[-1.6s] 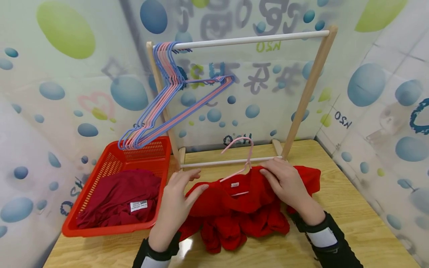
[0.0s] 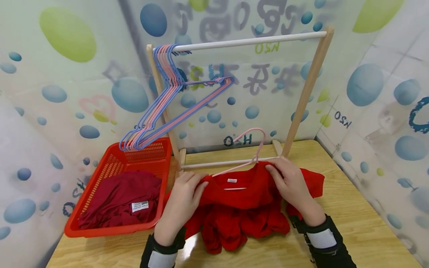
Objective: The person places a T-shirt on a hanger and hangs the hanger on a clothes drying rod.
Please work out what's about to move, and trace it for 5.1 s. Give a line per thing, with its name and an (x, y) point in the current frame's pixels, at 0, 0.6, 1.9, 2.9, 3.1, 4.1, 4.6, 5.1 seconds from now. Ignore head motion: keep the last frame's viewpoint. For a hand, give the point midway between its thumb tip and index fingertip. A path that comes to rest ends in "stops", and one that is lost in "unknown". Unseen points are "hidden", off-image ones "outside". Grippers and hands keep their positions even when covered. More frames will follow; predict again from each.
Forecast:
pink hanger: (255, 160) (247, 158) (228, 147) (231, 147) (232, 148) (230, 153) (227, 151) (231, 154)
left hand: (213, 180) (209, 176) (194, 171) (197, 171) (197, 172) (202, 173) stops
right hand: (270, 166) (273, 165) (313, 164) (292, 158) (285, 165) (287, 167) (313, 165) (315, 166)

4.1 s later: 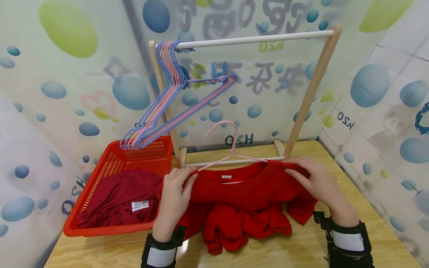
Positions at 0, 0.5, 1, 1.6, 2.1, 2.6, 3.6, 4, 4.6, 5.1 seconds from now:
red T-shirt: (243, 201) (244, 200) (244, 202) (245, 203) (256, 194) (259, 192) (279, 178) (290, 164) (305, 149) (298, 155)
pink hanger: (233, 153) (230, 151) (234, 154) (238, 156) (278, 140) (288, 134) (306, 112) (325, 90) (340, 56) (324, 60)
right hand: (291, 168) (317, 167) (319, 167) (291, 168) (325, 157) (333, 156) (351, 151) (369, 133) (383, 100) (369, 97)

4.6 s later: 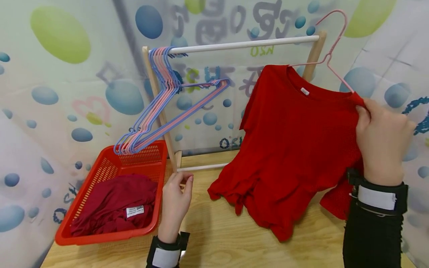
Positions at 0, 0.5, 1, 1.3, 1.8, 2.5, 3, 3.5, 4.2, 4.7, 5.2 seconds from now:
red T-shirt: (295, 149) (288, 155) (284, 160) (283, 160) (285, 160) (293, 159) stops
pink hanger: (327, 60) (312, 64) (300, 77) stops
left hand: (198, 177) (196, 178) (195, 177) (193, 177) (191, 176) (182, 174) (182, 175) (184, 175) (183, 175) (181, 175) (179, 175)
right hand: (368, 101) (355, 98) (342, 107) (341, 110) (340, 108) (285, 103) (218, 114) (175, 119) (162, 117) (169, 110) (175, 105)

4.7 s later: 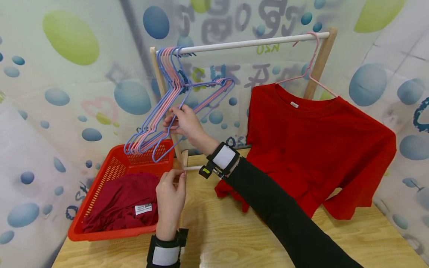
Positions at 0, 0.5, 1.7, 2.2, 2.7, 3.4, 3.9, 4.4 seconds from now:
blue hanger: (190, 92) (195, 92) (215, 119) (225, 138) (238, 148) (255, 147) (262, 147) (257, 153)
left hand: (190, 174) (187, 173) (179, 172) (179, 172) (175, 172) (173, 172) (169, 173) (165, 173)
right hand: (177, 110) (183, 104) (208, 136) (223, 152) (239, 164) (264, 165) (276, 159) (276, 160)

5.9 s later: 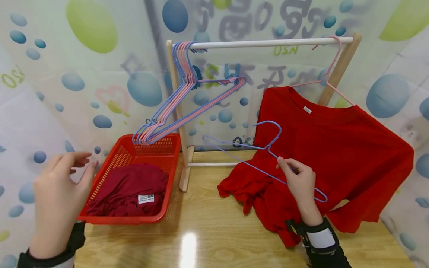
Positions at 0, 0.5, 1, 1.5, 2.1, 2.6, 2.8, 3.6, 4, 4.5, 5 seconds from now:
blue hanger: (265, 154) (268, 154) (268, 154) (270, 154) (271, 154) (271, 154) (272, 154) (277, 152) stops
maroon T-shirt: (132, 190) (132, 190) (140, 189) (142, 191) (142, 193) (136, 196) (135, 196) hidden (220, 230) (228, 226) (228, 226)
left hand: (99, 159) (126, 164) (140, 186) (136, 187) (135, 183) (124, 173) (120, 166) (117, 147) (168, 155) (208, 175) (218, 182)
right hand: (284, 164) (287, 164) (287, 165) (289, 164) (290, 165) (290, 164) (291, 164) (295, 163) stops

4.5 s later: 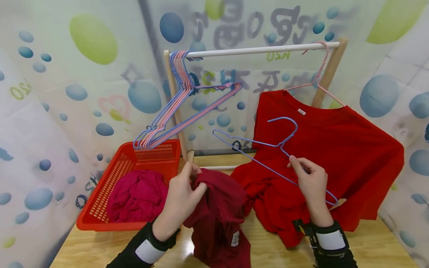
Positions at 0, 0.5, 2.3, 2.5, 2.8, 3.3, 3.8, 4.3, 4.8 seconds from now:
blue hanger: (278, 152) (275, 152) (285, 150) (286, 150) (284, 152) (283, 157) (284, 162) stops
maroon T-shirt: (219, 216) (223, 220) (219, 218) (215, 213) (212, 216) (209, 216) (209, 213) stops
left hand: (206, 177) (216, 184) (199, 175) (196, 166) (199, 167) (196, 167) (186, 158) (184, 158) (190, 160)
right hand: (296, 162) (294, 163) (303, 162) (304, 161) (303, 163) (302, 167) (304, 173) stops

